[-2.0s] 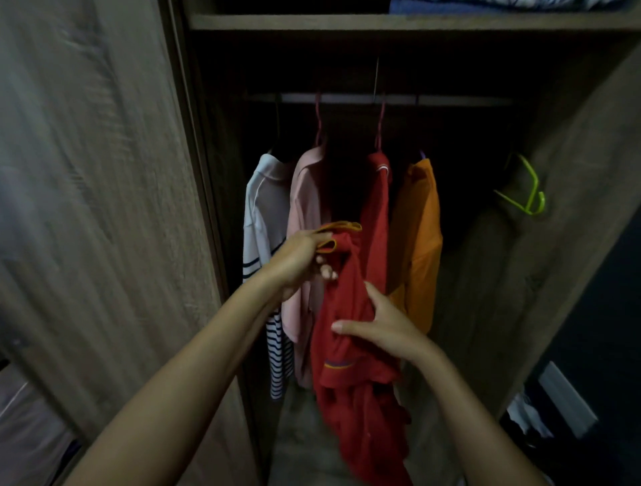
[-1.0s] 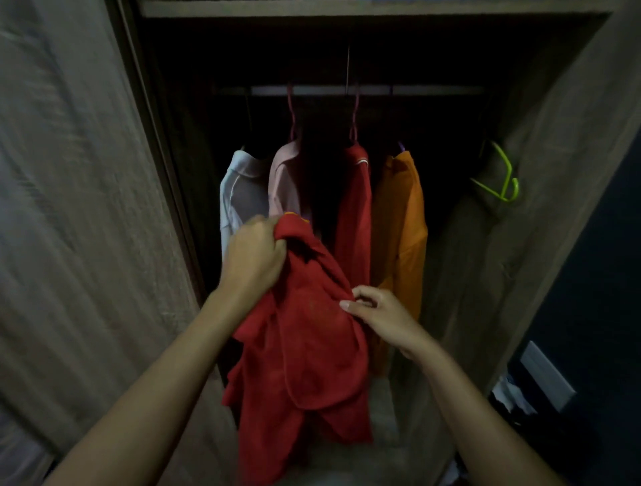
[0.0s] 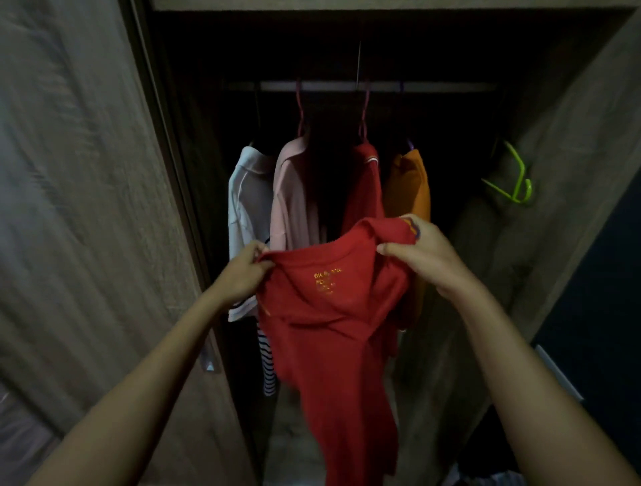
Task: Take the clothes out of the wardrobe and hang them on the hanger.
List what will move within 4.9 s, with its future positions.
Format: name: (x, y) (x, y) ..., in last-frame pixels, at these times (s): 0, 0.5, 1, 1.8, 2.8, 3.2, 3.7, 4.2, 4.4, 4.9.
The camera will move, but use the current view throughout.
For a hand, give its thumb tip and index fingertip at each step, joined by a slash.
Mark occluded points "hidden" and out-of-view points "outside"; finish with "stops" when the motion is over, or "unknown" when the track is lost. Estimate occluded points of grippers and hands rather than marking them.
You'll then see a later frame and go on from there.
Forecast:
red polo shirt with yellow trim: (335, 346) (331, 338) (352, 295) (310, 286) (303, 396) (284, 410) (297, 425) (325, 433) (322, 420) (328, 390)
lime green plastic hanger: (511, 175) (511, 175) (511, 175) (485, 166) (424, 377) (382, 407) (364, 380) (372, 346) (393, 331) (397, 327)
left hand: (270, 263)/(272, 259) (287, 259)/(303, 244) (350, 178)/(328, 191) (335, 196)/(330, 201) (316, 304)/(311, 302) (310, 319)/(304, 319) (315, 332)/(312, 334) (313, 331)/(296, 338) (298, 308)/(281, 318) (314, 302)/(301, 315)
right hand: (375, 247)/(382, 229) (415, 251)/(425, 258) (427, 204)/(438, 213) (487, 141)/(487, 137) (446, 357)/(435, 360) (409, 390)/(401, 395) (349, 361)/(345, 358) (338, 334)/(344, 330) (357, 317)/(361, 311) (351, 312)/(351, 311)

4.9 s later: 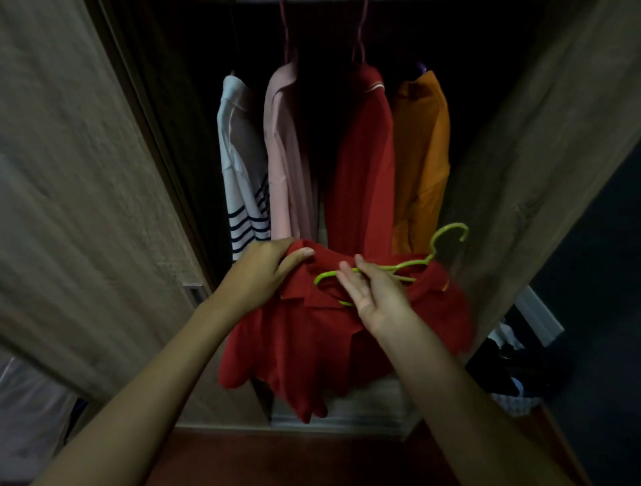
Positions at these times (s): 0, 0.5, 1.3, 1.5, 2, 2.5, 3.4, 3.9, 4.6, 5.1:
red polo shirt with yellow trim: (330, 336) (349, 343) (409, 362) (449, 328) (496, 213) (441, 208) (431, 228) stops
lime green plastic hanger: (401, 271) (396, 248) (466, 220) (499, 207) (501, 24) (463, 26) (466, 49) hidden hidden hidden
wooden sliding wardrobe door: (95, 225) (95, 225) (95, 225) (95, 225) (95, 225) (95, 225) (95, 225) (95, 225) (52, 208) (112, 218)
left hand: (313, 249)/(300, 263) (333, 277)/(311, 283) (431, 315)/(427, 312) (420, 216)/(423, 185) (452, 111)/(440, 81) (436, 116)/(429, 73) (389, 159)/(396, 103) (171, 187)/(144, 136) (174, 258)/(136, 203) (221, 260)/(190, 205)
right hand: (352, 259)/(352, 258) (338, 254)/(337, 263) (442, 271)/(442, 250) (493, 266)/(484, 240) (499, 68)/(498, 68) (450, 72)/(452, 73) (453, 171)/(488, 112) (235, 286)/(254, 246) (173, 325)/(195, 294) (216, 324)/(240, 297)

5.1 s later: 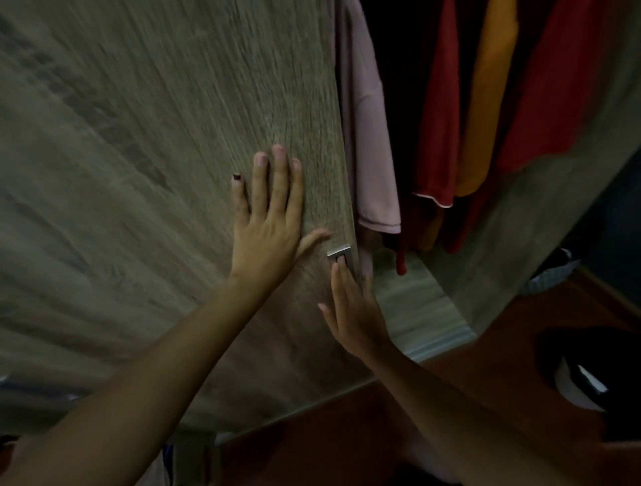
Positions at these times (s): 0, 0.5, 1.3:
wooden sliding wardrobe door: (190, 210) (326, 134) (500, 81)
left hand: (333, 220)/(290, 155) (457, 179)/(458, 101) (610, 122)/outside
right hand: (322, 303)/(337, 263) (414, 263)/(436, 226) (540, 220)/(576, 172)

